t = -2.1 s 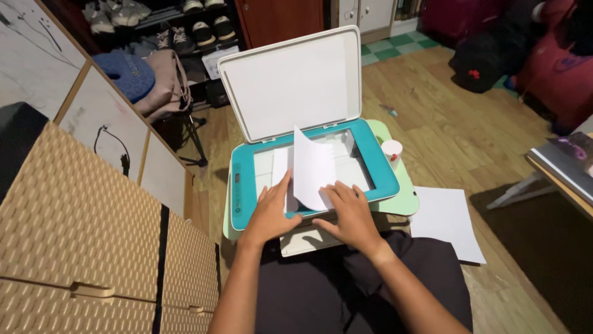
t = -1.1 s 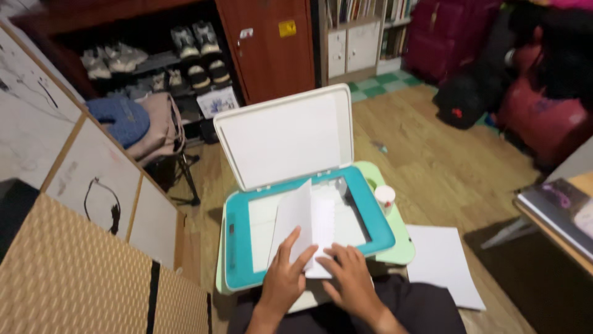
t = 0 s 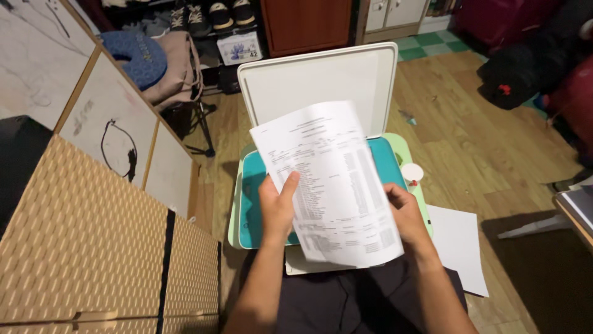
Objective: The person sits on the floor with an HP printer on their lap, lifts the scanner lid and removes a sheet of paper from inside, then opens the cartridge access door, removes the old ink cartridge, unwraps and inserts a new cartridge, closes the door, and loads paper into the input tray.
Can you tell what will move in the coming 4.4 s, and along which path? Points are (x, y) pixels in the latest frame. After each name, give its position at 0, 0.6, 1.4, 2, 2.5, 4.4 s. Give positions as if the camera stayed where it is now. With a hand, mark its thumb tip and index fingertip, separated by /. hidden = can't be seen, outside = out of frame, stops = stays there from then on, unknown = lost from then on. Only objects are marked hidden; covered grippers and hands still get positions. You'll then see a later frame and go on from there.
printed sheet of paper: (332, 184) (335, 163) (323, 198) (333, 182) (348, 193) (441, 197)
left hand: (297, 173)/(297, 162) (296, 155)/(306, 151) (301, 166)/(303, 159) (290, 169)/(288, 169) (291, 184)/(291, 184) (245, 199)/(249, 194)
right hand: (372, 196)/(370, 194) (368, 173)/(359, 164) (369, 189)/(368, 176) (377, 194)/(372, 199) (390, 201)/(388, 188) unknown

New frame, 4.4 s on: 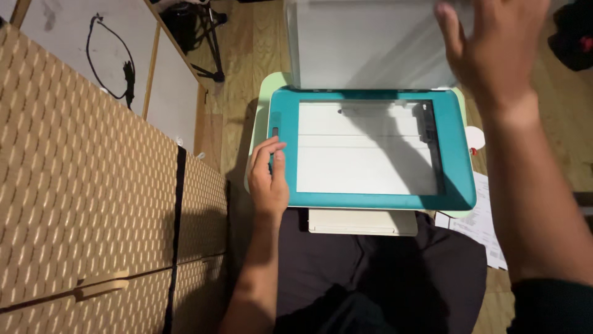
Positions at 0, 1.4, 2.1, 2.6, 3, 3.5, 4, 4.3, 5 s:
left hand: (277, 152)/(280, 145) (347, 156)/(319, 116) (357, 101)/(359, 93) (352, 91)/(357, 92) (347, 90)/(355, 93) (349, 91)/(355, 94) (350, 92)/(355, 94) (350, 88)/(353, 85) (294, 195)/(279, 159)

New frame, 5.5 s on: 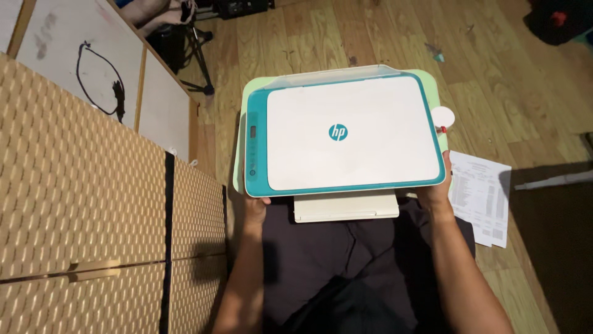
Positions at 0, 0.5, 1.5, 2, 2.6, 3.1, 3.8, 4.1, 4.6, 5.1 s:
left hand: (281, 186)/(249, 155) (261, 180)/(246, 149) (338, 138)/(308, 110) (337, 138)/(308, 111) (339, 135)/(309, 109) (341, 135)/(311, 109) (342, 104)/(327, 77) (346, 116)/(327, 85) stops
right hand: (449, 146)/(422, 134) (441, 152)/(431, 138) (336, 45)/(331, 45) (328, 12)/(328, 10) (370, 121)/(372, 97) (365, 181)/(368, 152) (362, 180)/(362, 151) (371, 107)/(370, 84) (339, 25)/(339, 22) (342, 58)/(339, 56)

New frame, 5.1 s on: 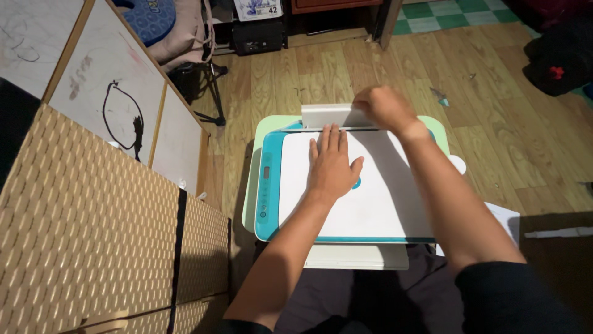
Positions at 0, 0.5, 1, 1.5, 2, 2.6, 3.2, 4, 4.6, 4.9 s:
left hand: (361, 159)/(341, 130) (361, 160)/(342, 133) (361, 151)/(342, 120) (306, 207)/(286, 174) (289, 234)/(268, 201) (288, 242)/(278, 225) (271, 199)/(248, 190) (313, 168)/(295, 144) (318, 170)/(298, 150) (318, 174)/(298, 152)
right hand: (358, 106)/(354, 104) (354, 112)/(352, 108) (402, 225)/(405, 202) (430, 236)/(448, 209) (467, 204)/(434, 189) (451, 218)/(432, 204) (476, 193)/(466, 165) (466, 151)/(465, 134) (410, 220)/(391, 216) (368, 209)/(354, 193)

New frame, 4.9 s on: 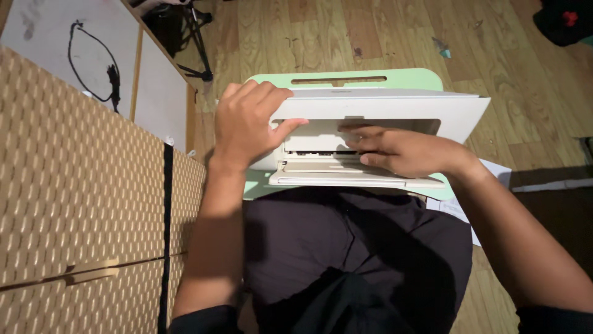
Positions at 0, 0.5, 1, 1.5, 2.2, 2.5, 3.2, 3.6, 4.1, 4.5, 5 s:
right hand: (361, 159)/(346, 144) (370, 169)/(356, 167) (409, 198)/(399, 173) (439, 211)/(436, 211) (414, 179)/(395, 158) (350, 158)/(354, 115) (310, 154)/(298, 140) (312, 150)/(295, 138) (379, 175)/(369, 169) (474, 223)/(461, 208) (466, 197)/(452, 190)

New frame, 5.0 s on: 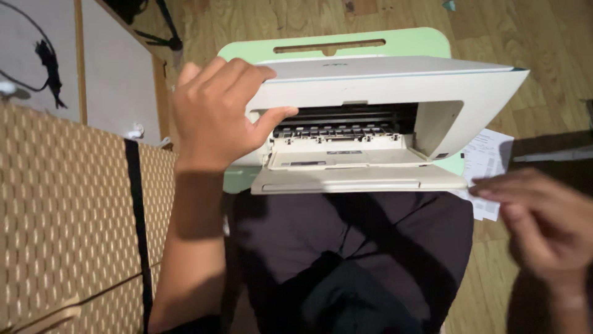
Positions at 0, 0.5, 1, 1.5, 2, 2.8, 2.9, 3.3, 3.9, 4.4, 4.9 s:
right hand: (487, 198)/(469, 188) (362, 130)/(346, 113) (364, 121)/(346, 103) (384, 132)/(354, 126) (445, 122)/(431, 95) (382, 145)/(359, 132) (370, 140)/(344, 128) (357, 127)/(333, 115) (308, 120)/(286, 108) (309, 120)/(283, 110) (333, 126)/(304, 104)

